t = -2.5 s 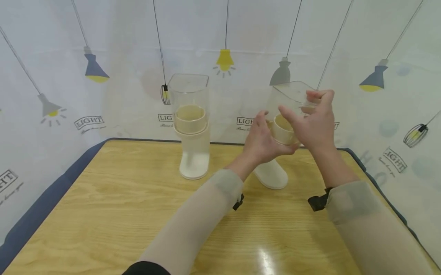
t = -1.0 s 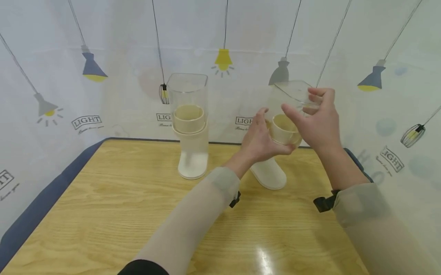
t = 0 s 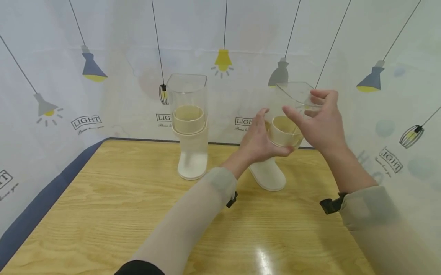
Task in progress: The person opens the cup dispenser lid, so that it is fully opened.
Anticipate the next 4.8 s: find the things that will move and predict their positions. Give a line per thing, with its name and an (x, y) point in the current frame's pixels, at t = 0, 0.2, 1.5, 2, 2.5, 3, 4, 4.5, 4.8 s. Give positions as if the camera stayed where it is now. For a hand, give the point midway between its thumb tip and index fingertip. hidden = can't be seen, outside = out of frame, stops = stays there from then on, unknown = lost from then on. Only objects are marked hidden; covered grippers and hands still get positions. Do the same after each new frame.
clear plastic dispenser cover: (291, 107) (290, 105) (372, 107) (366, 143) (344, 159) (340, 160) (334, 155) stops
right hand: (295, 102) (292, 104) (366, 101) (367, 135) (351, 149) (343, 150) (338, 146) (339, 147) (346, 143)

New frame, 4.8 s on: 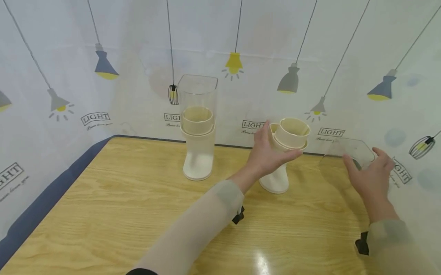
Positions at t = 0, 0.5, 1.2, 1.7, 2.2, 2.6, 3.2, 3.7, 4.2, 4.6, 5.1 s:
left hand: (282, 134) (269, 147) (230, 158) (196, 147) (182, 122) (193, 114) (198, 120) (199, 126) (203, 131) stops
right hand: (355, 151) (350, 142) (283, 157) (247, 143) (222, 111) (204, 101) (202, 106) stops

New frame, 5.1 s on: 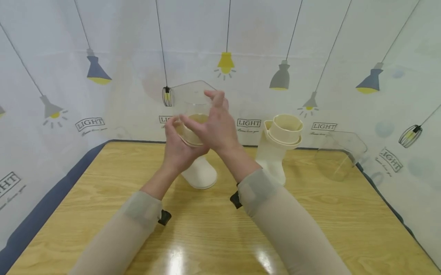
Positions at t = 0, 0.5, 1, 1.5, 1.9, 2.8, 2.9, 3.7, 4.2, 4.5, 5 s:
clear plastic dispenser cover: (194, 108) (194, 107) (193, 107) (196, 106) (196, 106) (195, 104) (199, 105) (212, 92) (236, 95) (265, 107) (287, 153)
right hand: (197, 106) (198, 104) (197, 105) (200, 104) (199, 103) (200, 105) (203, 104) (221, 92) (249, 93) (270, 107) (291, 150)

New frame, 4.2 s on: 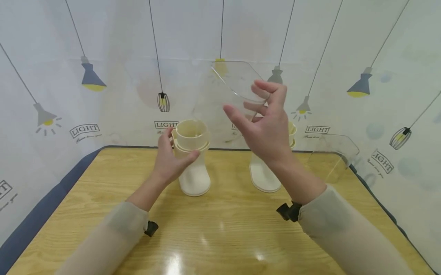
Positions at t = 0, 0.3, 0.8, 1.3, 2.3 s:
clear plastic dispenser cover: (229, 101) (257, 112) (280, 156) (296, 180) (353, 191)
right hand: (241, 98) (263, 112) (284, 154) (302, 177) (352, 176)

